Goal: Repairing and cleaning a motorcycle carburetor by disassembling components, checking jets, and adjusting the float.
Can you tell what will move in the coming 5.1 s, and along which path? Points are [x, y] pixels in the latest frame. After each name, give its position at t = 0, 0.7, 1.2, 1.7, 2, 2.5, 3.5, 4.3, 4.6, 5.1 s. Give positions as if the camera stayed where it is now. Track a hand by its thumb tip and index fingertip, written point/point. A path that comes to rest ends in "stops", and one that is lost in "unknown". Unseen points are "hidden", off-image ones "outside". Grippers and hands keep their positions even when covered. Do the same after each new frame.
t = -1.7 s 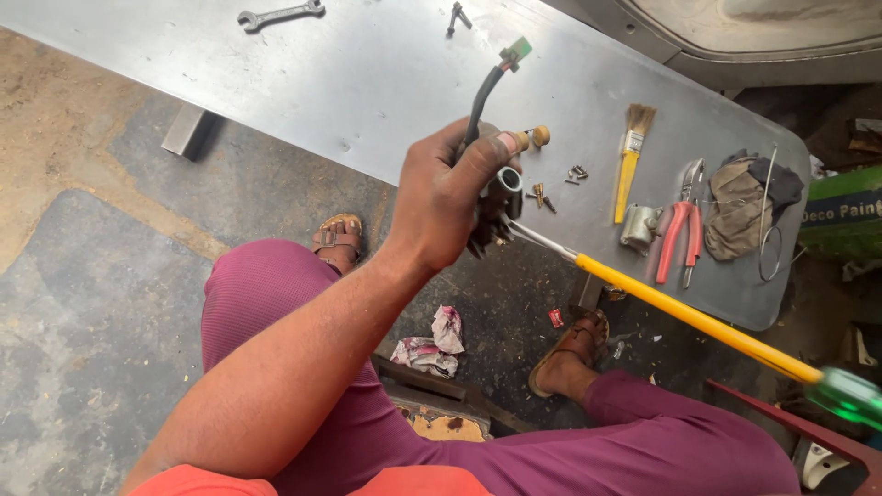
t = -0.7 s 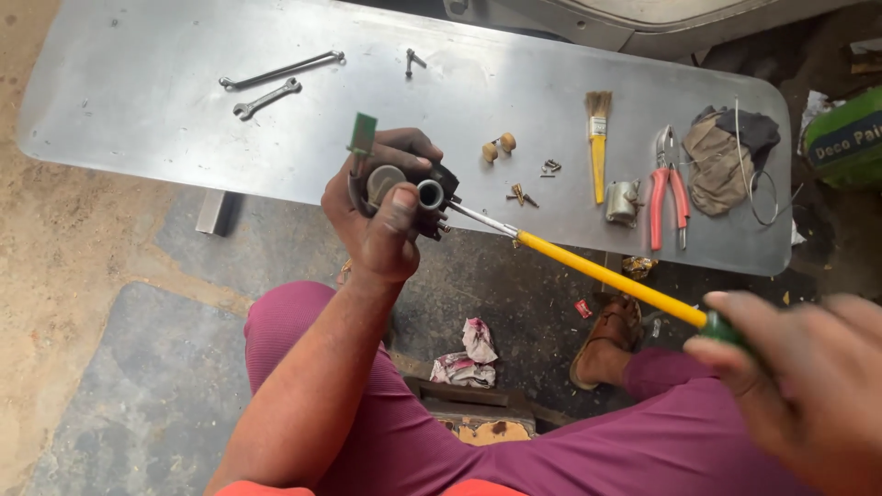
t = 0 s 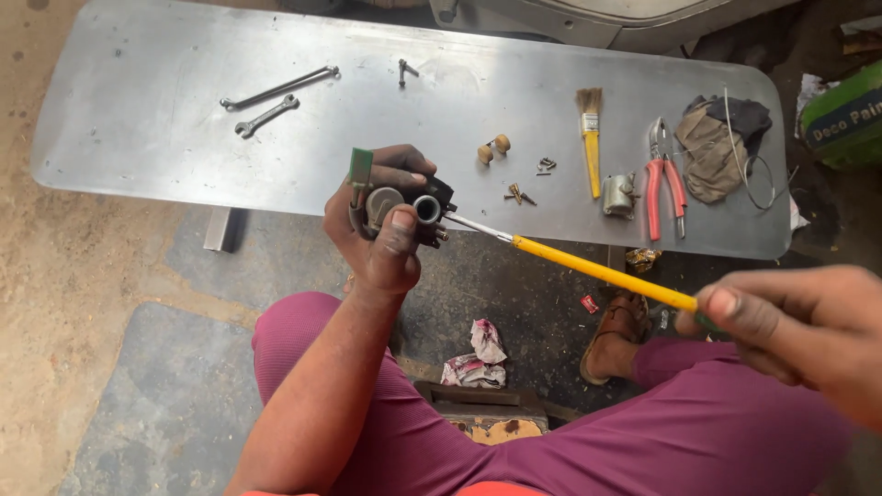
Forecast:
carburetor with cable and green connector: [416, 214] [404, 212] [411, 214] [409, 209] [420, 209] [403, 208] [415, 208] [414, 214] [424, 225] [426, 230]
long yellow screwdriver with green handle: [627, 281] [625, 283] [618, 305] [616, 305] [634, 281] [618, 277] [620, 281] [678, 286] [689, 302] [724, 292]
left hand: [402, 207]/[414, 184] [387, 210]/[404, 185] [383, 212]/[402, 185] [385, 201]/[405, 176] [400, 198]/[414, 177] [377, 196]/[397, 176] [390, 188]/[411, 173] [352, 180]/[400, 174] [375, 168]/[422, 187] [381, 173]/[431, 191]
right hand: [683, 328]/[705, 279] [698, 351]/[713, 290] [696, 364]/[710, 323] [705, 354]/[707, 304] [718, 324]/[705, 306] [704, 328]/[711, 281] [740, 372]/[712, 313] [708, 358]/[697, 312] [722, 368]/[710, 312] [726, 312]/[720, 275]

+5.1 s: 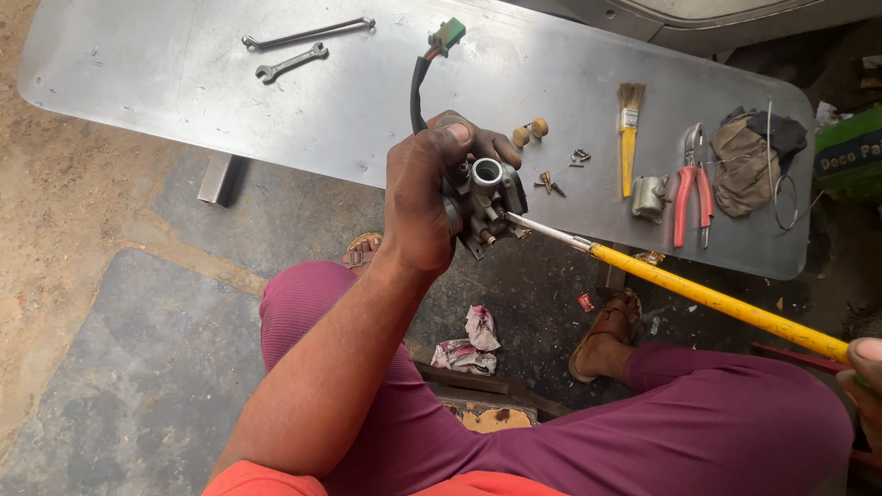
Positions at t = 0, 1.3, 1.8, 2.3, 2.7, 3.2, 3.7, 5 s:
long yellow screwdriver with green handle: [730, 306] hidden [688, 303] [694, 298] [692, 280] [696, 277] [682, 291] [693, 288]
left hand: [451, 129]/[491, 159] [473, 141]/[494, 159] [468, 142]/[480, 150] [476, 137]/[484, 150] [466, 132]/[481, 154] [468, 136]/[477, 154] [479, 140]/[487, 150] [477, 143]/[490, 163]

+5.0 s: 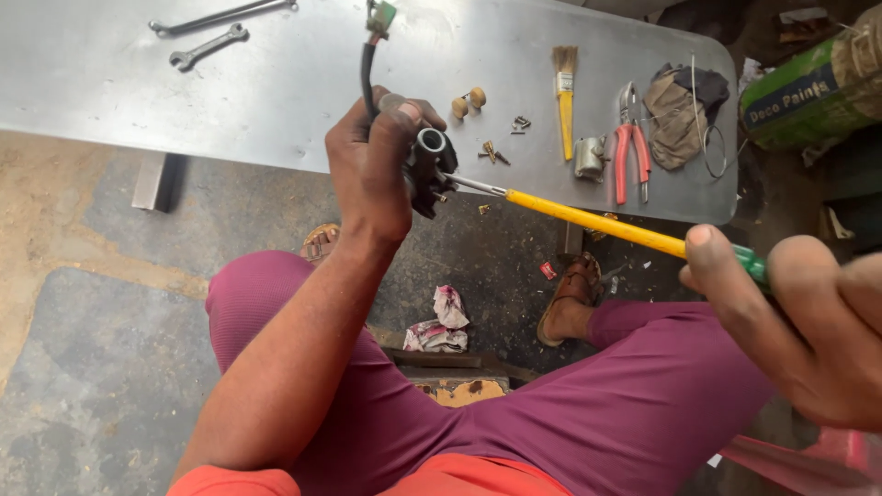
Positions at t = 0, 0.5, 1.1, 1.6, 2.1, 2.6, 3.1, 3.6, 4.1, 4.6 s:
left hand: [403, 110]/[423, 132] [403, 107]/[427, 127] [399, 106]/[419, 125] [398, 106]/[412, 129] [394, 107]/[408, 127] [382, 105]/[410, 125] [398, 109]/[417, 129] [398, 111]/[413, 131] [371, 96]/[416, 132] [391, 96]/[433, 137]
right hand: [730, 291]/[715, 256] [695, 297]/[723, 267] [690, 277]/[709, 240] [684, 278]/[697, 287] [704, 296]/[707, 258] [713, 273]/[702, 229] [680, 304]/[712, 230] [701, 289]/[711, 246] unknown

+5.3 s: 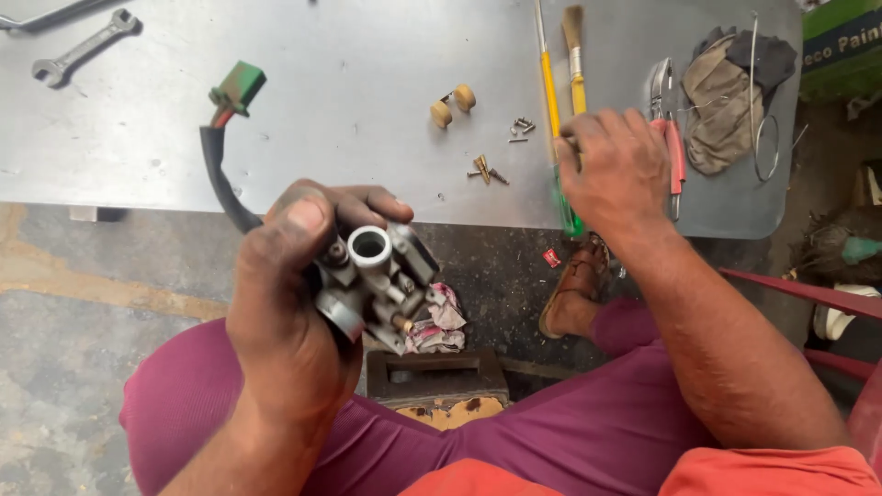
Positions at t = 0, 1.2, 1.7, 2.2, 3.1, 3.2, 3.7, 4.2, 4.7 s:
carburetor with cable and green connector: [372, 280] [418, 263] [430, 270] [426, 255] [419, 243] [427, 244] [443, 255] [454, 269] [452, 286]
long yellow screwdriver with green handle: [554, 113] [536, 106] stops
small adjustment screw with spring: [498, 176] [492, 285] [470, 290] [467, 287] hidden hidden hidden hidden hidden
left hand: [294, 207]/[357, 233] [339, 176]/[423, 219] [359, 186]/[442, 218] [393, 231]/[435, 215] [436, 238]/[421, 221] [439, 234]/[425, 221] [456, 244]/[441, 214] [480, 268]/[446, 227] [503, 278]/[446, 240]
right hand: [560, 144]/[567, 135] [509, 296]/[530, 272] [479, 315]/[488, 297] [477, 303]/[492, 280] [504, 273]/[474, 281] [503, 274]/[477, 281] [500, 262]/[477, 283] [490, 266]/[465, 284] [482, 255]/[460, 271]

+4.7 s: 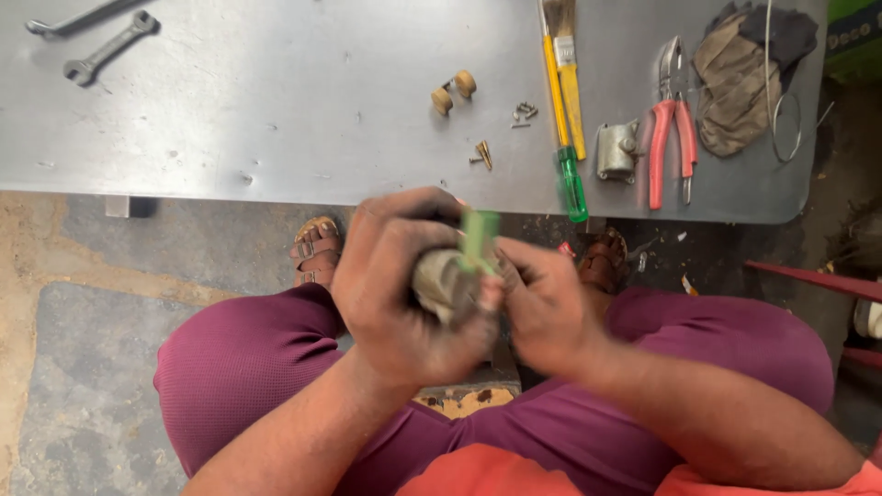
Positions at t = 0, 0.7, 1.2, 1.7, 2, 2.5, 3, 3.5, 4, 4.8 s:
carburetor with cable and green connector: [455, 282] [329, 235] [284, 219] [291, 225] [296, 229] [290, 227] [281, 228] [283, 224] [275, 228] [271, 229]
long yellow screwdriver with green handle: [558, 102] [606, 112] [601, 239] [575, 267] [576, 266] [569, 267] [558, 248] [544, 258] [549, 247] [547, 237]
small adjustment screw with spring: hidden [360, 241] [315, 225] [326, 233] [329, 236] [322, 235] [317, 240] [318, 235] [312, 238] [311, 238]
left hand: [501, 275]/[452, 240] [205, 162]/[321, 177] [146, 156]/[265, 169] [158, 162]/[285, 178] [169, 173]/[289, 180] [164, 172]/[286, 180] [174, 197]/[258, 175] [184, 200]/[256, 175] [171, 203]/[248, 178] [178, 209]/[247, 178]
right hand: [497, 254]/[477, 270] [654, 210]/[658, 167] [668, 299]/[682, 256] [649, 317]/[659, 278] [647, 320]/[658, 284] [648, 315]/[655, 280] [621, 290]/[645, 255] [614, 295]/[635, 245] [611, 295]/[630, 252] [608, 291]/[620, 254]

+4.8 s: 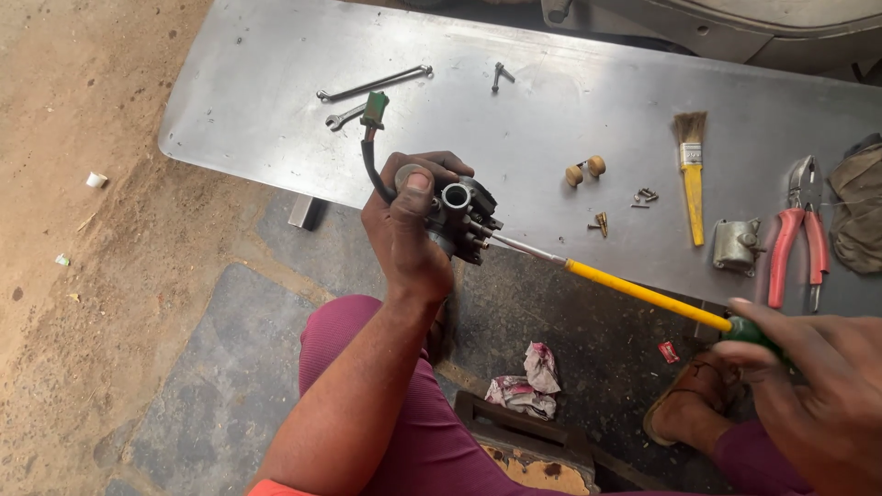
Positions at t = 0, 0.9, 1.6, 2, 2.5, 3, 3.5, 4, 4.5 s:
long yellow screwdriver with green handle: [656, 299] [641, 319] [642, 307] [642, 311] [640, 310] [626, 314] [640, 305] [644, 309] [617, 315]
left hand: [420, 183]/[448, 185] [413, 185]/[444, 183] [411, 187]/[438, 181] [412, 187]/[438, 184] [407, 187]/[438, 183] [406, 185]/[437, 180] [406, 185]/[438, 181] [410, 183]/[442, 181] [382, 169]/[430, 181]
right hand: [715, 364]/[731, 328] [710, 378]/[727, 323] [710, 359]/[726, 321] [707, 357]/[722, 318] [702, 371]/[738, 315] [701, 373]/[713, 324] [688, 371]/[714, 328] [702, 365]/[715, 313] [676, 397]/[676, 323]

